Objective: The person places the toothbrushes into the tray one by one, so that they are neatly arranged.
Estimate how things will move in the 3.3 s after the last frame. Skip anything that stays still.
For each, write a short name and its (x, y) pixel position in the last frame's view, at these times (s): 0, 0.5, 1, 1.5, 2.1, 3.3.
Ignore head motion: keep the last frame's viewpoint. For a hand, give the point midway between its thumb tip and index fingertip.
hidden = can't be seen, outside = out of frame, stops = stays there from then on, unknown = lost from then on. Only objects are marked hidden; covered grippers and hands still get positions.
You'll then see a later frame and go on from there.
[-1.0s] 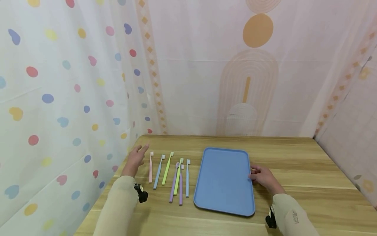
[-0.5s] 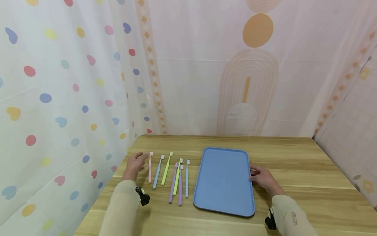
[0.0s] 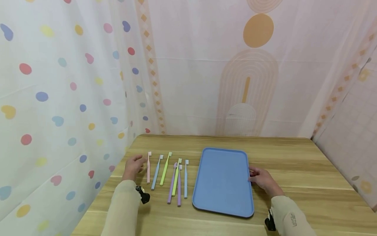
pink toothbrush: (148, 167) (148, 167) (149, 167) (149, 168) (148, 166) (160, 148)
left hand: (136, 157) (139, 162) (140, 164) (142, 165) (141, 165) (152, 146)

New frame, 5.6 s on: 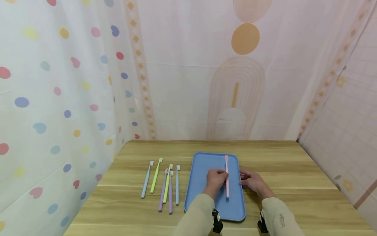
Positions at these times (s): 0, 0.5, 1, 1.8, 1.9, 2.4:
pink toothbrush: (227, 177) (232, 179) (234, 181) stops
left hand: (219, 172) (224, 176) (225, 178) (224, 179) (224, 176) (218, 169)

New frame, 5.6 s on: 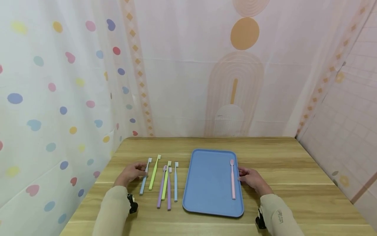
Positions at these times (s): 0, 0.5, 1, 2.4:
light blue toothbrush: (145, 176) (145, 175) (145, 170) (169, 157)
left hand: (139, 169) (140, 169) (139, 166) (161, 150)

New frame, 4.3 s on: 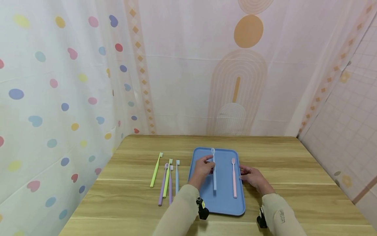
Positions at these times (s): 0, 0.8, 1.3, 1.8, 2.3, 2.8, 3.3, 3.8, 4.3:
light blue toothbrush: (214, 169) (223, 177) (224, 177) (222, 178) (223, 178) (228, 177) stops
left hand: (205, 160) (214, 167) (214, 168) (212, 170) (213, 172) (218, 172) (219, 171) (215, 167) (206, 160)

